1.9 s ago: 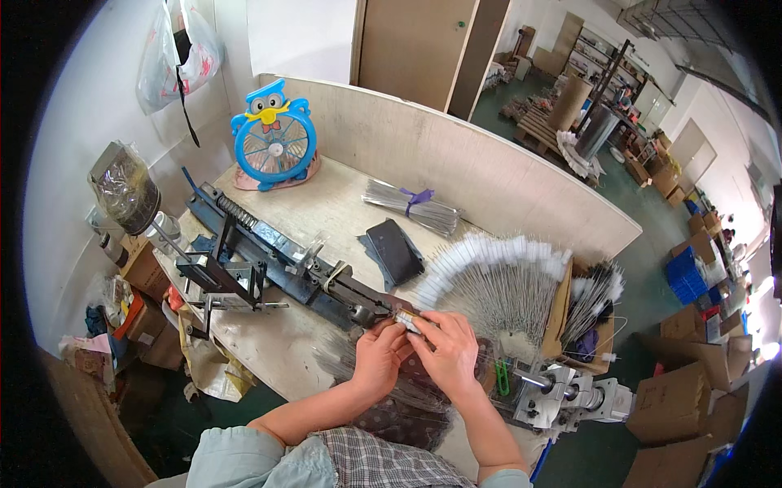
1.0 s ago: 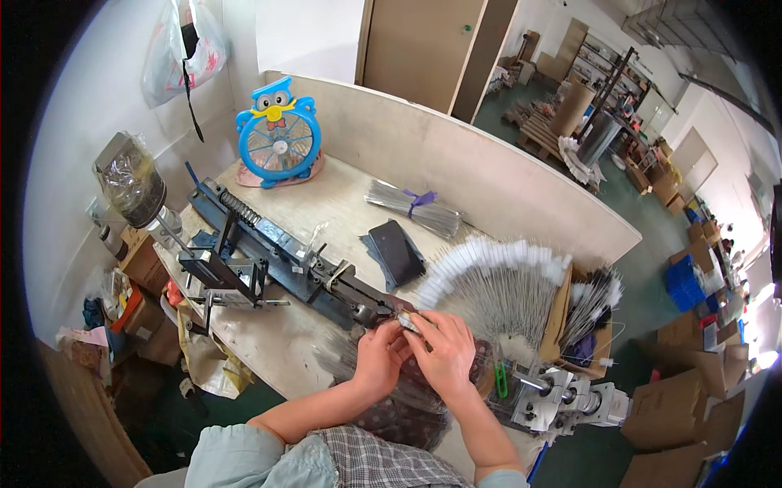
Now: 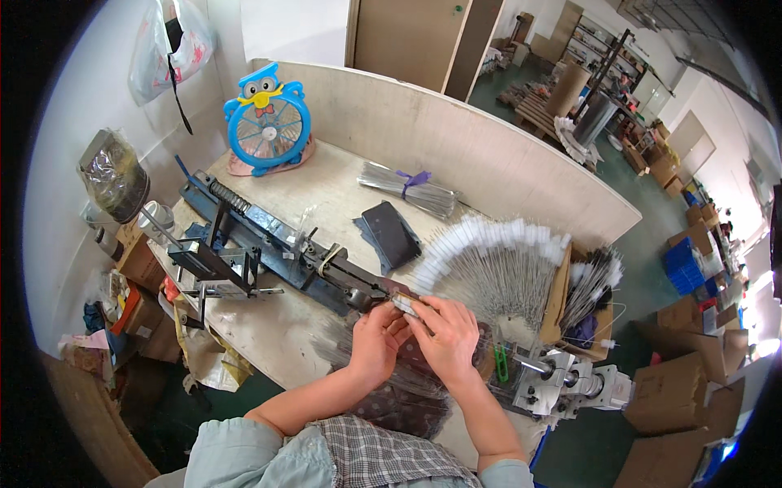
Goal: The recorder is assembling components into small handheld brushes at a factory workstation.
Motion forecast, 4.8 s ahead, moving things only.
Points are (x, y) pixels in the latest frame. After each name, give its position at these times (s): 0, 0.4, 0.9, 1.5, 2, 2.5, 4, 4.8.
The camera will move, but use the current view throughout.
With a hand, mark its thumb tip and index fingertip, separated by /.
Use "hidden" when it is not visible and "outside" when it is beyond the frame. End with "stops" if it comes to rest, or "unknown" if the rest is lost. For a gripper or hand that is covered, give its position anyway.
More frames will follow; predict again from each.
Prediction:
yellow bristle clip: (407, 299) (404, 307) (394, 323) (394, 323) (394, 323) (394, 323) (394, 323) (395, 333)
white-wrapped clamp lever: hidden hidden (394, 323) (394, 323) (381, 331) (315, 294) (378, 337) (365, 329)
wire brush stem: hidden (431, 320) (457, 326) (457, 326) (457, 326) (457, 326) hidden hidden
wire brush stem: hidden hidden hidden hidden (416, 385) (523, 325) (459, 333) (439, 319)
white bristle tuft: (403, 305) (402, 311) (423, 309) (423, 309) (423, 309) (423, 309) hidden hidden
black cutter crank handle: (193, 322) (193, 322) (193, 322) (177, 295) (192, 322) stops
left hand: (390, 306)/(398, 304) (361, 300)/(394, 307) (367, 334)/(371, 319) (175, 300)/(184, 304) (382, 338)/(383, 333) (376, 364)/(389, 383) (379, 330)/(361, 341) (349, 322)/(339, 312)
right hand: (414, 317)/(418, 303) (429, 332)/(434, 322) (459, 372)/(461, 363) (465, 418)/(470, 410) (458, 414)/(455, 401) (551, 369)/(554, 354) (390, 303)/(394, 301) (391, 340)/(396, 332)

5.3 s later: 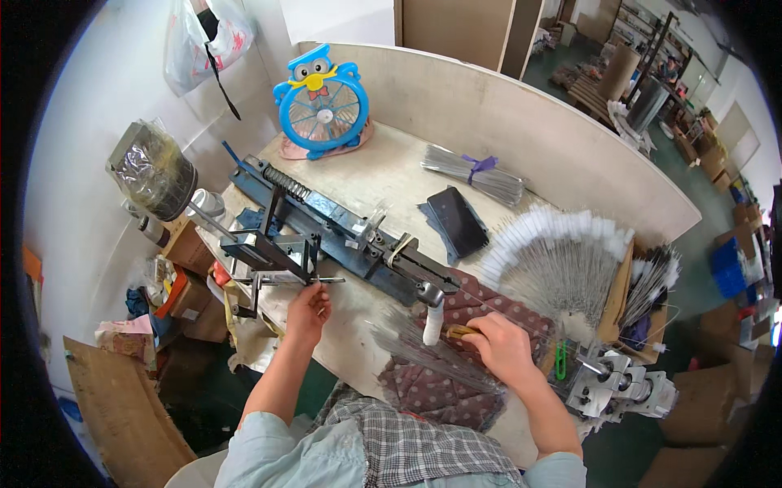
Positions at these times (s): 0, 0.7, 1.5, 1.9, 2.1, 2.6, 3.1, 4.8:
yellow bristle clip: (461, 332) (521, 326) (478, 306) (474, 302) (471, 295) stops
white bristle tuft: hidden (517, 317) (475, 297) (471, 297) (478, 296) (482, 303) (477, 302) (483, 302)
left hand: (314, 284)/(320, 289) (500, 324)/(504, 327) (459, 299)/(471, 314) (442, 293)/(464, 300) (457, 299)/(467, 300) (467, 303)/(469, 300) (454, 302)/(465, 301) (457, 297)/(468, 296)
right hand: (468, 338)/(473, 327) (529, 330)/(529, 319) (485, 302)/(487, 294) (467, 309)/(479, 287) (475, 312)/(481, 293) (485, 320)/(491, 303) (478, 316)/(485, 301) (485, 316)/(494, 299)

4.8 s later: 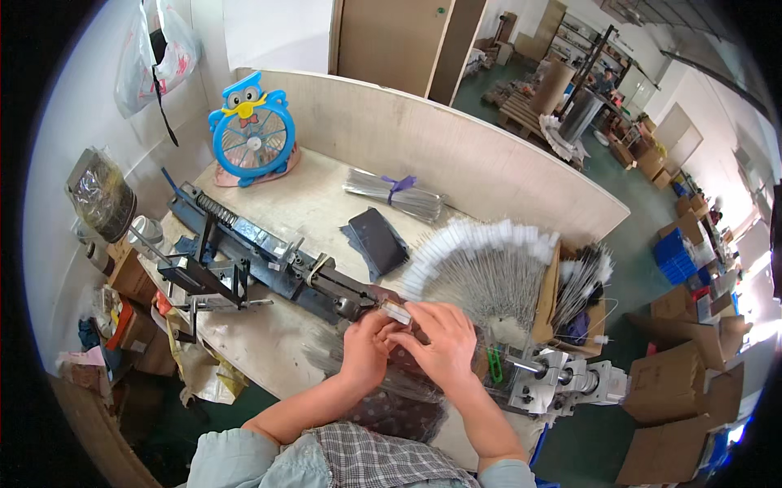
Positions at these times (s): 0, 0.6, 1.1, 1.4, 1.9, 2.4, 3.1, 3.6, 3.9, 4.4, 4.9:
yellow bristle clip: (398, 309) (390, 327) (390, 327) (390, 327) (390, 327) (390, 327) (390, 327) (390, 327) (390, 327) (390, 327) (389, 335)
white-wrapped clamp lever: hidden hidden (368, 343) (368, 343) (374, 342) (339, 319) (339, 319) (339, 319) (338, 321) (372, 340) (363, 333)
wire brush stem: hidden hidden hidden hidden (414, 385) (447, 364) (498, 328) (459, 339) (452, 340) (454, 337) (427, 325)
black cutter crank handle: (186, 338) (186, 338) (186, 338) (179, 312) (184, 338) stops
left hand: (378, 312)/(390, 311) (363, 316)/(385, 317) (187, 318)/(198, 321) (173, 318)/(184, 321) (393, 353)/(393, 357) (424, 379)/(430, 384) (475, 340)/(480, 336) (420, 358)/(423, 351) (330, 322)/(337, 331) (377, 339)/(360, 347) (365, 348)/(349, 342)
right hand: (407, 328)/(413, 311) (438, 349)/(439, 337) (443, 402)/(444, 398) (466, 398)/(463, 392) (464, 406)/(460, 401) (552, 360)/(551, 343) (505, 334)/(508, 330) (442, 336)/(444, 330) (379, 312)/(380, 309) (393, 309)/(395, 304) (386, 339)/(391, 331)

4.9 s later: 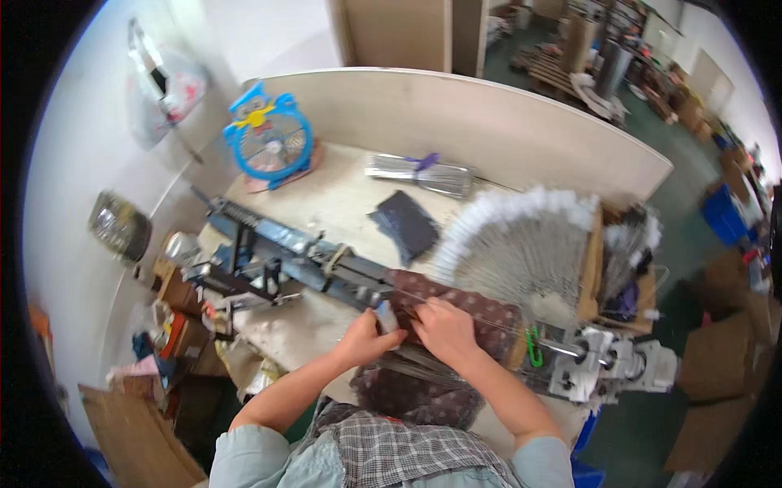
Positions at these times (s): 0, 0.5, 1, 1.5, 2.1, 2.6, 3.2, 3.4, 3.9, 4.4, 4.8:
yellow bristle clip: (417, 319) (417, 327) (461, 302) (470, 326) (428, 294) (422, 300) (422, 295) (420, 295) stops
white bristle tuft: hidden hidden (424, 311) (462, 310) (403, 297) (398, 296) (411, 299) (406, 302) (401, 298) stops
left hand: (398, 333)/(383, 327) (279, 301)/(288, 307) (427, 321)/(435, 328) (453, 315)/(459, 317) (411, 302)/(421, 307) (390, 293)/(414, 297) (411, 300)/(413, 298) (412, 301)/(412, 300) (405, 299)/(412, 301) (400, 299)/(415, 298) (412, 300)/(414, 301)
right hand: (417, 323)/(421, 314) (419, 334)/(428, 325) (473, 309)/(475, 298) (486, 326)/(487, 315) (432, 297)/(435, 289) (414, 305)/(420, 287) (434, 315)/(432, 297) (429, 315)/(428, 296) (427, 311)/(425, 293) (421, 308)/(420, 288) (429, 311)/(426, 295)

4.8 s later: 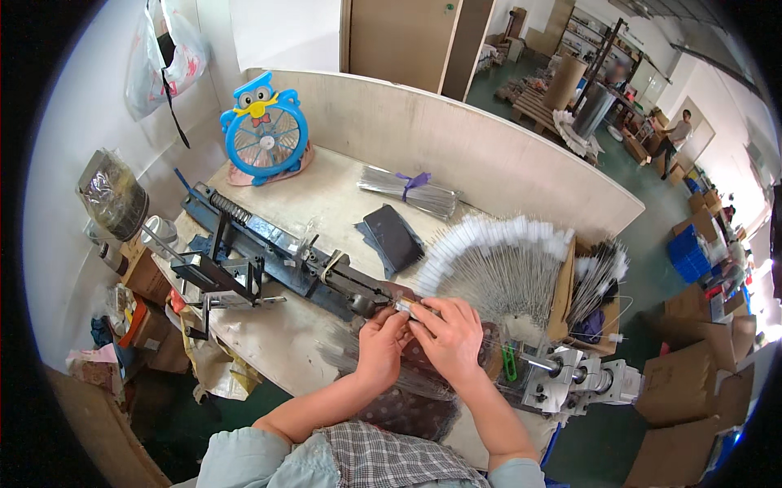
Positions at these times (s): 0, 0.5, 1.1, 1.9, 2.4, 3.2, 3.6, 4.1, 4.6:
yellow bristle clip: (408, 303) (408, 304) (409, 305) (410, 310) (405, 322) stops
white-wrapped clamp lever: (388, 330) (388, 330) (388, 330) (388, 330) (388, 330) (388, 330) (388, 330) (391, 324) (329, 306)
wire brush stem: hidden hidden hidden (439, 325) (460, 327) (460, 327) (460, 327) (462, 331) (464, 312)
white bristle tuft: (404, 307) (406, 307) (404, 307) (409, 313) (424, 310) (424, 310) (424, 310) (422, 318) (429, 296)
left hand: (402, 312)/(403, 313) (399, 314)/(404, 309) (402, 315)/(406, 312) (365, 306)/(399, 311) (362, 340)/(364, 324) (257, 334)/(268, 333) (347, 335)/(352, 329) (395, 308)/(404, 324) (323, 295)/(344, 322)
right hand: (418, 324)/(417, 308) (417, 324)/(419, 308) (419, 325)/(419, 307) (436, 339)/(439, 327) (463, 374)/(463, 364) (489, 396)/(486, 390) (515, 410)/(518, 401) (504, 354)/(501, 346) (496, 338)/(495, 335)

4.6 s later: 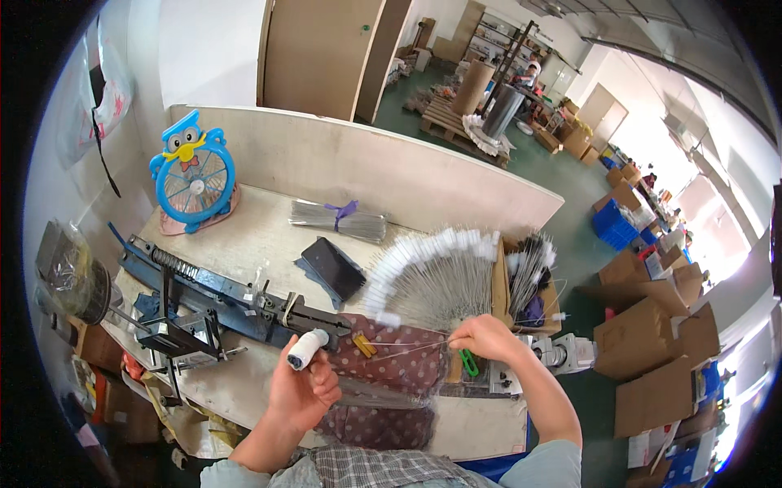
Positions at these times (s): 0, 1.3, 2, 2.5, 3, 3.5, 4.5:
yellow bristle clip: (364, 345) (364, 345) (364, 345) (364, 345) (366, 345) (379, 376) (427, 352)
white-wrapped clamp lever: (307, 349) (311, 346) (356, 366) (347, 358) (347, 365) stops
left hand: (291, 337)/(319, 360) (301, 345)/(312, 355) (360, 361)/(341, 377) (360, 360)/(356, 360) (230, 359)/(240, 364) (229, 357)/(235, 360) (401, 346)/(406, 346)
right hand: (453, 343)/(451, 340) (373, 336)/(374, 330) (361, 334)/(364, 332) (391, 375)/(387, 367) (365, 352)/(367, 333) (385, 381)/(391, 368) (436, 353)/(432, 344)

